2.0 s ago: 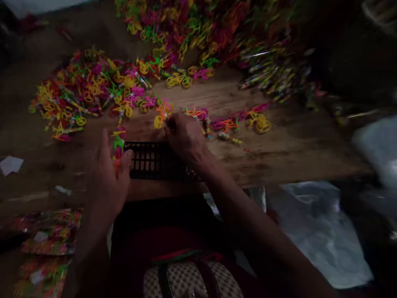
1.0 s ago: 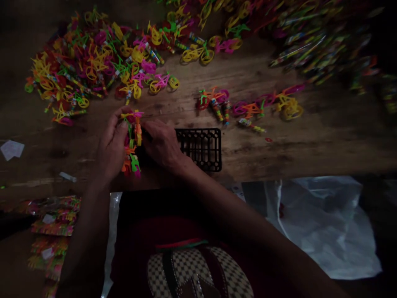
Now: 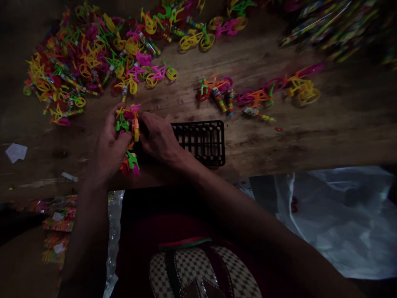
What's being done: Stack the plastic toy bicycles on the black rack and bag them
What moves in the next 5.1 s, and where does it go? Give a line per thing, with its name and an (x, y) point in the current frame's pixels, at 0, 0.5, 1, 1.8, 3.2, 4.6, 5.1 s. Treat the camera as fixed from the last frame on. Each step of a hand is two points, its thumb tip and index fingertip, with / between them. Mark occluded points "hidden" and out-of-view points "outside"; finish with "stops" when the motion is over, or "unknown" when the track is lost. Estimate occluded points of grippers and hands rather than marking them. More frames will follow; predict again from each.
yellow toy bicycle with red wheel: hidden hidden hidden hidden (128, 88) (170, 53) (193, 136)
left hand: (135, 132)/(129, 106) (128, 130)/(122, 104) (138, 127)/(126, 103) (119, 116)/(125, 114) (118, 101)/(116, 106) (153, 47)/(144, 35) (149, 101)/(156, 94)
right hand: (136, 131)/(131, 126) (135, 130)/(130, 130) (133, 133)/(130, 134) (143, 123)/(134, 127) (148, 81)/(144, 87) (138, 58)/(149, 96) (185, 147)/(186, 156)

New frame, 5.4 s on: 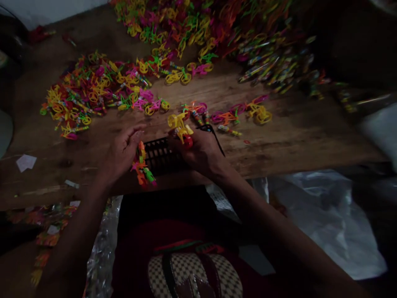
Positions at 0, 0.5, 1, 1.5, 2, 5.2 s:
orange toy bicycle with yellow wheels: (137, 140) (145, 147) stops
yellow toy bicycle with red wheel: (181, 130) (168, 168) (159, 170) (153, 169) (154, 172) (154, 172)
right hand: (170, 142)/(169, 146) (167, 171)/(163, 177) (158, 173)/(153, 172) (155, 172)/(150, 169) (170, 145)/(159, 148) (154, 148)/(150, 153)

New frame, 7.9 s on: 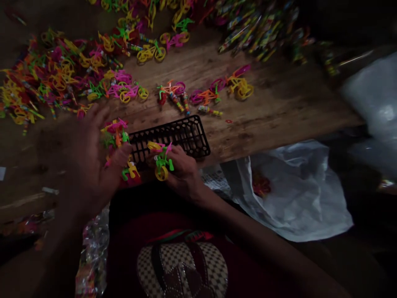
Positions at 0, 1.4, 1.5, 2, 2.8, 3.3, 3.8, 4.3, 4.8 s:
green toy bicycle with yellow wheels: (161, 160) (141, 165) (141, 163) (139, 166) (136, 162) (136, 163) (131, 166) stops
yellow toy bicycle with orange handlebar: (84, 110) (84, 110) (84, 110) (84, 110) (84, 110) (84, 110) (84, 110) (84, 110) (84, 121)
left hand: (128, 148)/(111, 109) (138, 174)/(121, 131) (141, 176)/(121, 131) (136, 175)/(127, 132) (140, 168)/(123, 141) (140, 167)/(138, 144) (138, 169)/(128, 140) (70, 118)/(63, 104) (93, 129)/(81, 125)
right hand: (159, 164)/(149, 163) (143, 162)/(139, 167) (142, 162)/(141, 168) (141, 164)/(136, 166) (136, 145)/(128, 150) (130, 148)/(132, 146) (153, 141)/(147, 146) (113, 103)/(111, 109) (113, 96)/(117, 105)

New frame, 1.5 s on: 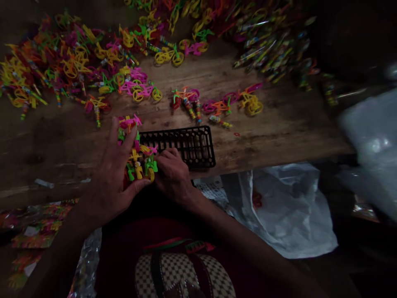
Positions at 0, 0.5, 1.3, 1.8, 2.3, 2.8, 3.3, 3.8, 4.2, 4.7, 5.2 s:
green toy bicycle with yellow wheels: (151, 165) (148, 167) (147, 163) (147, 164) (141, 167) stops
yellow toy bicycle with orange handlebar: (97, 105) (97, 105) (97, 105) (97, 105) (97, 105) (97, 105) (91, 113) (85, 69) (169, 19) (179, 85) (181, 92)
left hand: (150, 179)/(140, 128) (144, 177)/(145, 130) (151, 170)/(138, 139) (151, 168)/(154, 144) (149, 171)/(143, 139) (82, 107)/(75, 91) (99, 123)/(88, 117) (82, 78)/(71, 79) (151, 74)/(147, 73) (159, 86)/(159, 71) (158, 91)/(163, 76)
right hand: (150, 164)/(147, 170) (149, 165)/(143, 167) (148, 145)/(139, 149) (141, 147)/(143, 146) (167, 143)/(159, 147) (127, 99)/(122, 105) (127, 92)/(131, 101) (111, 76)/(107, 79) (146, 19)/(147, 69) (162, 98)/(167, 118) (159, 105)/(161, 122)

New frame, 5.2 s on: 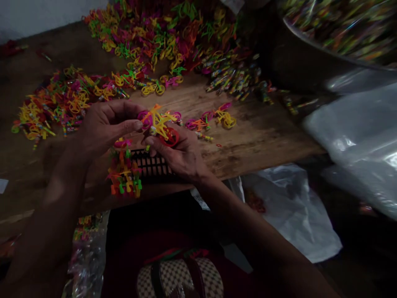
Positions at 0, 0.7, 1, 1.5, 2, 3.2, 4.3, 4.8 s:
yellow toy bicycle with orange handlebar: (159, 125) (141, 148) (137, 151) (131, 149) (133, 155) stops
orange toy bicycle with green handlebar: (170, 119) (170, 119) (170, 119) (170, 119) (171, 119) (157, 127) (168, 123) (164, 121)
left hand: (143, 123)/(146, 113) (126, 143)/(134, 137) (125, 144)/(132, 136) (140, 149)/(134, 132) (137, 150)/(135, 136) (161, 129)/(148, 120) (166, 122)/(154, 122) (163, 113)/(143, 121)
right hand: (142, 138)/(148, 146) (138, 151)/(134, 153) (139, 154)/(131, 153) (137, 156)/(130, 153) (175, 124)/(175, 123) (158, 144)/(157, 147) (163, 137)/(161, 138) (160, 137)/(153, 135)

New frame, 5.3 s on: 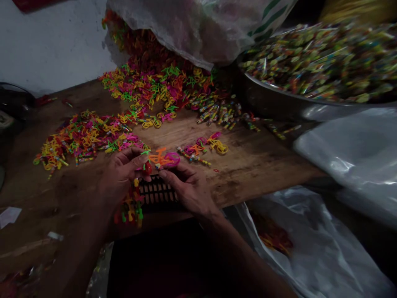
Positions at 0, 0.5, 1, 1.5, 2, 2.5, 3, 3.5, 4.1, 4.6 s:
orange toy bicycle with green handlebar: (160, 160) (171, 161) (166, 163) (165, 165) (165, 165) (166, 168) (167, 178) (159, 198) (165, 196) (152, 204)
left hand: (159, 158)/(146, 157) (167, 164)/(161, 155) (160, 161)/(155, 149) (160, 168)/(154, 157) (159, 163)/(152, 158) (163, 162)/(154, 161) (162, 161)/(159, 157) (141, 195)/(143, 171) stops
right hand: (156, 171)/(154, 171) (162, 173)/(163, 171) (160, 175)/(161, 171) (158, 177)/(160, 170) (157, 177)/(158, 171) (158, 178)/(160, 177) (158, 188)/(161, 188) (159, 203)/(154, 200) (161, 203)/(162, 203) (152, 207)/(148, 205)

